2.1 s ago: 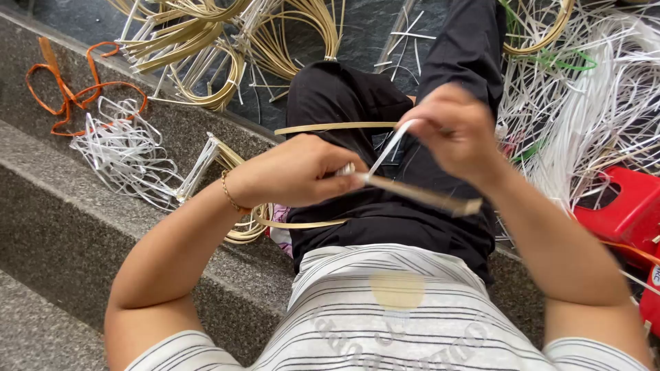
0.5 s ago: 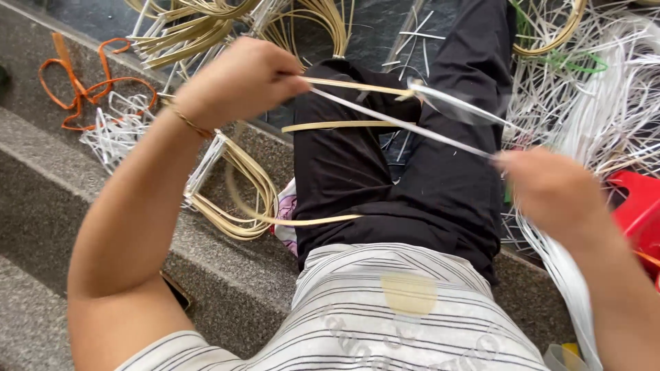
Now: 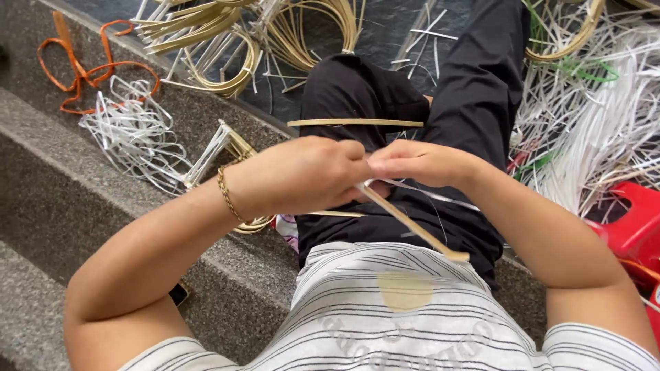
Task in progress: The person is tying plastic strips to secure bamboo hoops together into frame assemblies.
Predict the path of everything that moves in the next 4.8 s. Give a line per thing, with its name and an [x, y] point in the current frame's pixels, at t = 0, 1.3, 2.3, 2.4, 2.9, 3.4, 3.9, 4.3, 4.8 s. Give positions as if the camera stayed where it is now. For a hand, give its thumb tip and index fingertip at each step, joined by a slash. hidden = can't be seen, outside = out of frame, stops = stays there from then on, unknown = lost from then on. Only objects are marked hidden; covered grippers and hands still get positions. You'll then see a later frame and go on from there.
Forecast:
bamboo hoop frame with crossbar: [402, 217] [395, 160] [406, 167] [421, 188] [420, 198] [421, 198] [412, 185] [413, 185] [420, 214]
white plastic strip: [428, 193] [390, 138] [388, 183] [385, 191] [391, 181] [403, 151] [413, 142] [405, 144] [402, 191]
left hand: [361, 199]/[357, 181] [356, 145]/[346, 144] [367, 159]/[359, 160] [378, 178]/[370, 175] [376, 181]/[362, 184] [387, 192]/[368, 183] [371, 169]/[360, 172] [375, 175]/[362, 175] [391, 205]/[370, 193]
right hand: [381, 171]/[369, 177] [407, 149]/[395, 152] [410, 220]/[393, 214] [385, 217]/[370, 224] [391, 184]/[386, 179] [410, 146]/[406, 152] [441, 138]/[429, 145] [425, 141]/[413, 147] [402, 177]/[383, 179]

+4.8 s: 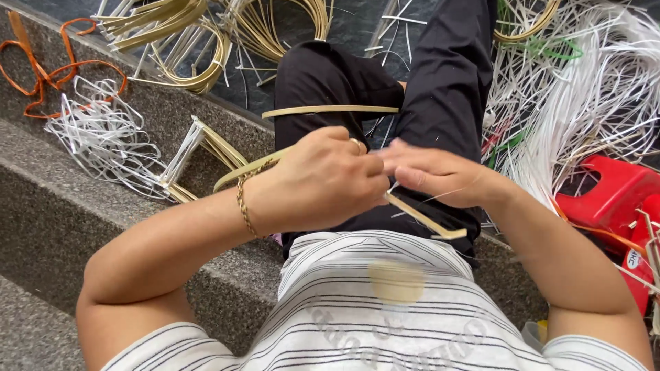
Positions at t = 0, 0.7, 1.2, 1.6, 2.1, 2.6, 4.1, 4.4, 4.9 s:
bamboo hoop frame with crossbar: [410, 211] [402, 189] [246, 160] [241, 162] [242, 153] [245, 162] [236, 154] [230, 150] [229, 152]
white plastic strip: [392, 189] [395, 150] [395, 169] [390, 165] [378, 188] [382, 214] [379, 192] [396, 164] [378, 194]
left hand: [381, 203]/[359, 192] [368, 182]/[362, 180] [354, 174]/[348, 173] [358, 183]/[345, 179] [357, 169]/[349, 166] [374, 224]/[357, 213] [373, 175]/[357, 173] [362, 174]/[351, 173] [369, 180]/[355, 177]
right hand: [391, 174]/[372, 176] [408, 147]/[405, 159] [417, 178]/[405, 182] [410, 172]/[403, 178] [400, 225]/[387, 223] [395, 195]/[393, 217] [393, 235]/[377, 227] [419, 160]/[414, 171] [390, 229]/[377, 228]

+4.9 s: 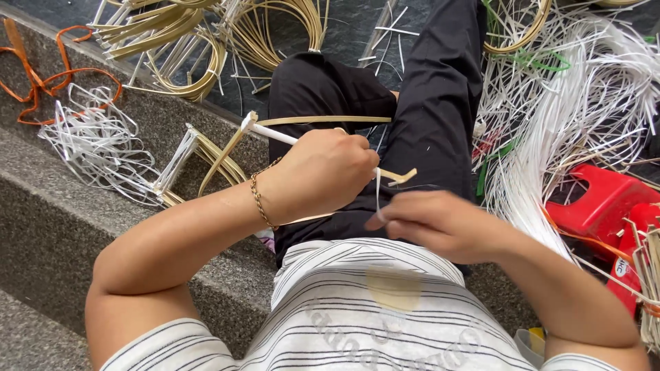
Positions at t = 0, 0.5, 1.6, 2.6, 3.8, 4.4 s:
bamboo hoop frame with crossbar: [227, 149] [224, 149] [217, 148] [213, 147] [267, 196] [325, 204]
white plastic strip: [378, 193] [385, 184] [388, 179] [472, 167] hidden [318, 27]
left hand: [369, 179]/[355, 175] [371, 186]/[363, 184] [361, 196]/[354, 195] [369, 184]/[365, 180] [212, 53]/[212, 62] [295, 92]/[293, 88]
right hand: [390, 228]/[377, 227] [376, 197]/[370, 202] [404, 186]/[409, 198] [386, 199]/[376, 202] [344, 188]/[339, 166] [404, 137]/[398, 125]

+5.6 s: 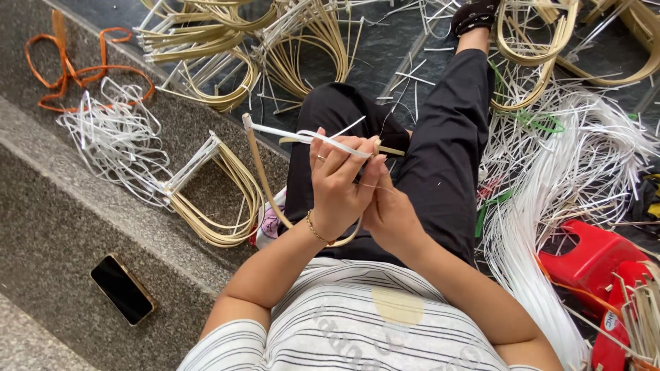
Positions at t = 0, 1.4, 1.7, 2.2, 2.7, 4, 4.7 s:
bamboo hoop frame with crossbar: [268, 191] [278, 171] [279, 167] [281, 168] [283, 166] [298, 163] [302, 169]
white plastic strip: [335, 143] [342, 193] [413, 217] [447, 124] [376, 231] [410, 137] [394, 218]
left hand: [383, 157]/[377, 140] [377, 181]/[380, 175] [377, 182]/[379, 177] [390, 192]/[392, 186] [396, 189]/[387, 182] [390, 189]/[392, 181] [390, 189]/[396, 184]
right hand: [368, 193]/[377, 149] [366, 219]/[367, 203] [394, 212]/[382, 201] [432, 158]/[428, 161] [410, 189]/[404, 192] [402, 146]/[386, 140] [406, 197]/[408, 171]

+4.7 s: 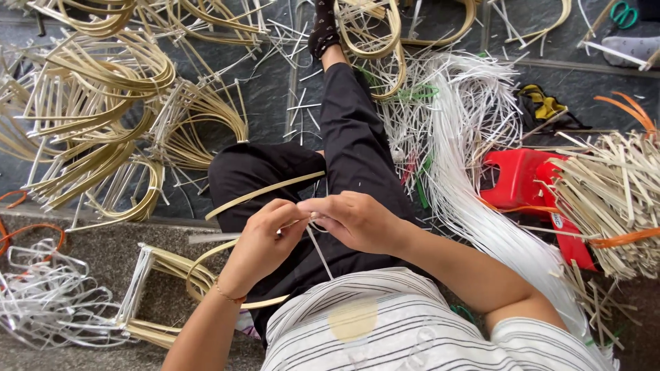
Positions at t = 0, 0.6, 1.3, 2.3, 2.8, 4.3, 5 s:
bamboo hoop frame with crossbar: [211, 253] [202, 254] [190, 269] [186, 276] [337, 148] [317, 135] [158, 261]
white plastic strip: [318, 247] [308, 253] [289, 263] [292, 257] [317, 158] [332, 139] hidden
green-handled scissors: [462, 312] [462, 312] hidden hidden hidden [361, 219] [478, 213]
left hand: [303, 223]/[306, 216] [300, 223]/[294, 220] [298, 235]/[302, 226] [272, 226]/[278, 215] [250, 147]/[250, 143] [285, 181]/[286, 171] [65, 305]/[71, 299]
right hand: [319, 224]/[304, 204] [314, 215]/[304, 186] [298, 223]/[298, 220] [313, 268]/[302, 267] [449, 321]/[450, 290] [342, 241]/[353, 218] [442, 165]/[453, 143]

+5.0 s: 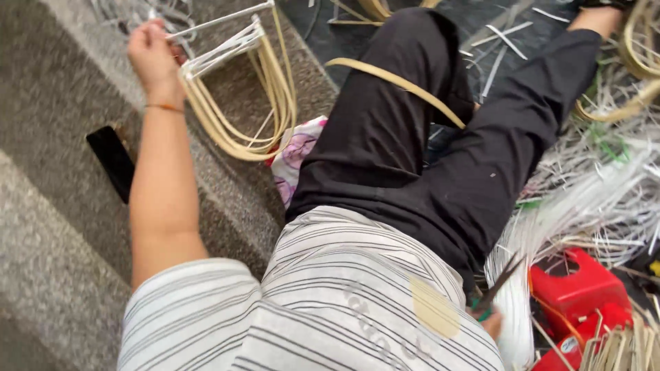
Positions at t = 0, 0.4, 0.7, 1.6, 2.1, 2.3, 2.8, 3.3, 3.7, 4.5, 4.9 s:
bamboo hoop frame with crossbar: [258, 72] [216, 83] [216, 83] hidden hidden hidden hidden hidden hidden hidden hidden
curved bamboo strip: [402, 82] [402, 82] outside [353, 78] [329, 169] [325, 170] [316, 174] [343, 160] [311, 75] stops
green-handled scissors: [489, 296] hidden hidden [413, 320] [413, 320] [413, 320] [413, 320] [413, 320] hidden hidden hidden
short flat bamboo stick: hidden hidden hidden hidden hidden hidden hidden outside [510, 90] [468, 114] [423, 130]
left hand: [155, 21]/[162, 20] [381, 89]/[377, 59] [371, 3]/outside [419, 130]/[428, 121] [406, 102]/[416, 86] [396, 91]/[401, 76] [383, 78]/[387, 63] [428, 110]/[444, 79] [429, 151]/[422, 127] [438, 127]/[449, 77] [432, 106]/[443, 80]
right hand: [523, 247]/[555, 245] outside/[569, 5] [495, 129]/[515, 116] [424, 196]/[426, 183] [571, 319]/[572, 318] [599, 343]/[607, 344] [596, 335]/[596, 332] [659, 229]/outside [517, 87]/[492, 94] [462, 118]/[448, 113] [408, 155]/[418, 115]

